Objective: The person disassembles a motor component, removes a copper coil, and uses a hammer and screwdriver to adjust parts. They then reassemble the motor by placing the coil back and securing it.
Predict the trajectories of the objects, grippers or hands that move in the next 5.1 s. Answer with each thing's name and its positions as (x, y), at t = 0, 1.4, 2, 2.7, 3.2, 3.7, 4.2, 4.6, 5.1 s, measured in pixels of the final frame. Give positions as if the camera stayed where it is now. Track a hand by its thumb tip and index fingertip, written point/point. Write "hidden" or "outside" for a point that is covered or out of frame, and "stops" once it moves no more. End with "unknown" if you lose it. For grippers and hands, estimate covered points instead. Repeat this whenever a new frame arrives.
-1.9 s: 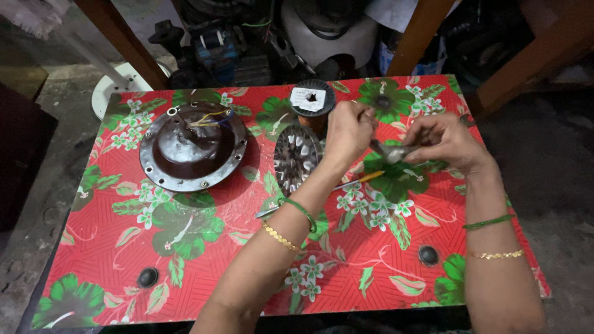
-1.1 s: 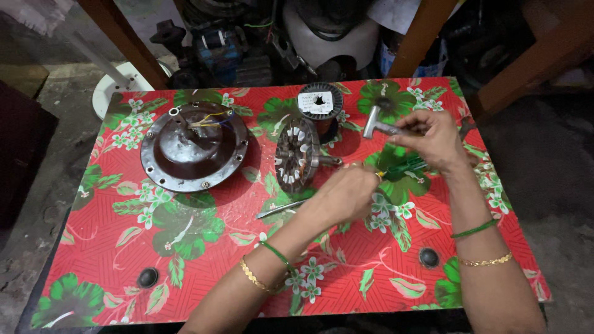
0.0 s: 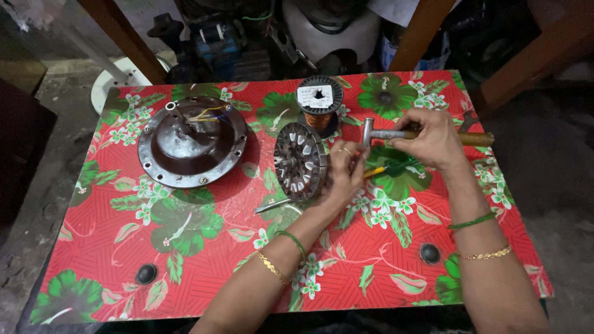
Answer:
wooden-handled hammer: (423, 136) (440, 136) (430, 145) stops
copper wire spool: (319, 107) (319, 107) (337, 93) (367, 97) (367, 146) (365, 131) (356, 110) (360, 131) (355, 118)
slotted motor stator with shaft: (303, 162) (302, 157) (305, 167) (305, 167) (305, 167) (305, 167) (305, 167) (305, 167) (291, 144)
left hand: (365, 153)/(358, 144) (364, 179)/(370, 162) (340, 103)/(347, 60) (372, 116)/(335, 67) (358, 98)/(369, 77) (349, 90)/(353, 60) (385, 119)/(381, 61) (369, 134)/(399, 86) (287, 129)/(280, 96)
right hand: (392, 143)/(399, 128) (405, 128)/(416, 115) (355, 126)/(374, 89) (368, 123)/(366, 116) (381, 101)/(378, 106) (372, 124)/(361, 125) (363, 139)/(366, 127) (338, 147)/(352, 109) (346, 137)/(365, 110)

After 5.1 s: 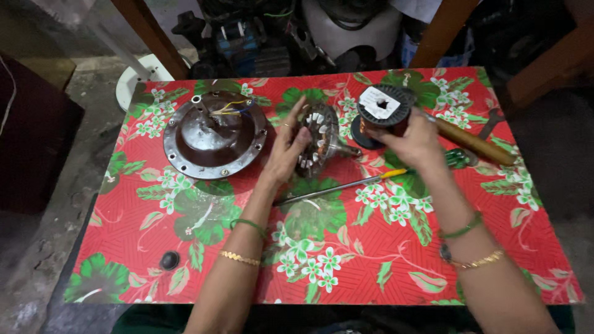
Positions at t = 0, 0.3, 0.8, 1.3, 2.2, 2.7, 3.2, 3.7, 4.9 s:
left hand: (312, 127)/(304, 93) (313, 119)/(314, 100) (318, 121)/(314, 100) (318, 119)/(315, 100) (318, 120)/(318, 102) stops
right hand: (370, 136)/(390, 108) (356, 134)/(358, 121) (349, 146)/(348, 148) (365, 121)/(365, 121) (397, 114)/(400, 111) (341, 154)/(337, 138) (371, 100)/(370, 102) (372, 107)/(374, 87) (360, 116)/(360, 91)

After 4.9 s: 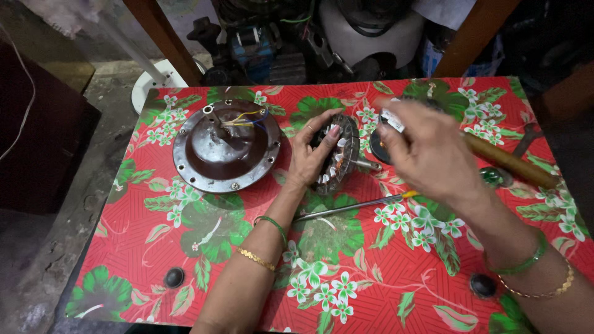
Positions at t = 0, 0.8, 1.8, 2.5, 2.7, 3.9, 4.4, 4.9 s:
right hand: (385, 129)/(385, 101) (358, 142)/(358, 147) (359, 153)/(362, 129) (403, 148)/(410, 151) (397, 160)/(398, 165) (354, 153)/(364, 150) (354, 155)/(361, 150) (348, 158)/(354, 155)

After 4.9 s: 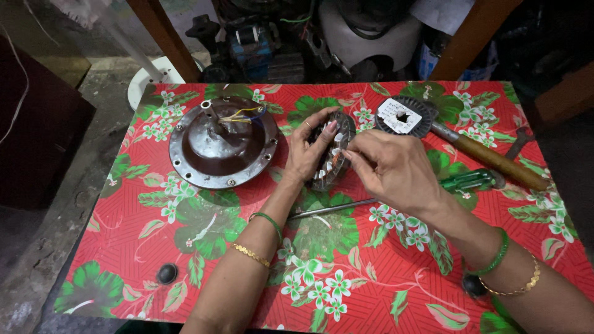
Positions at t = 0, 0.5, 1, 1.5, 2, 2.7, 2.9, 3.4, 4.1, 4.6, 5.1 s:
right hand: (347, 155)/(353, 153) (347, 156)/(355, 154) (347, 157)/(355, 154) (342, 161)/(347, 157) (346, 151)/(339, 144) (372, 127)/(378, 132) (368, 124)/(373, 127) (376, 126)/(382, 128) (378, 140)/(369, 116) (370, 155)/(365, 141) (356, 166)/(356, 160)

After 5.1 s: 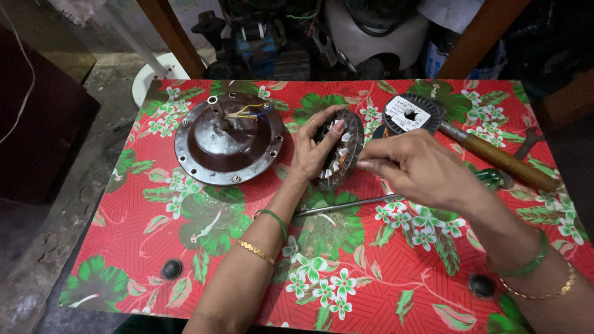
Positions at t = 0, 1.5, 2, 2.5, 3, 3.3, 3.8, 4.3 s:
right hand: (365, 165)/(364, 159) (371, 158)/(374, 155) (379, 121)/(382, 123) (385, 123)/(397, 122) (413, 110)/(429, 110) (444, 103)/(458, 96) (374, 144)/(367, 93) (367, 145)/(371, 144)

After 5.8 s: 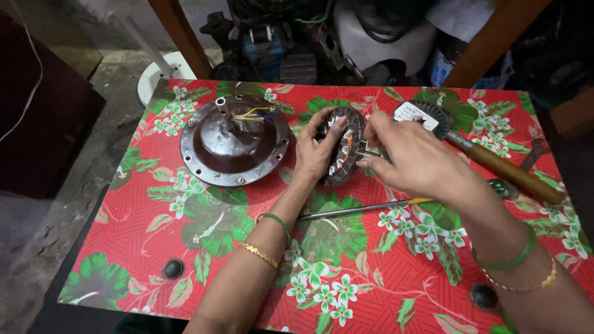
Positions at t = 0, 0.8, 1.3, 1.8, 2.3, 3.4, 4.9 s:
right hand: (356, 157)/(367, 130) (481, 102)/(489, 101) (536, 100)/(539, 96) (388, 111)/(380, 79) (372, 128)/(377, 127) (406, 110)/(399, 75) (446, 81)/(454, 70)

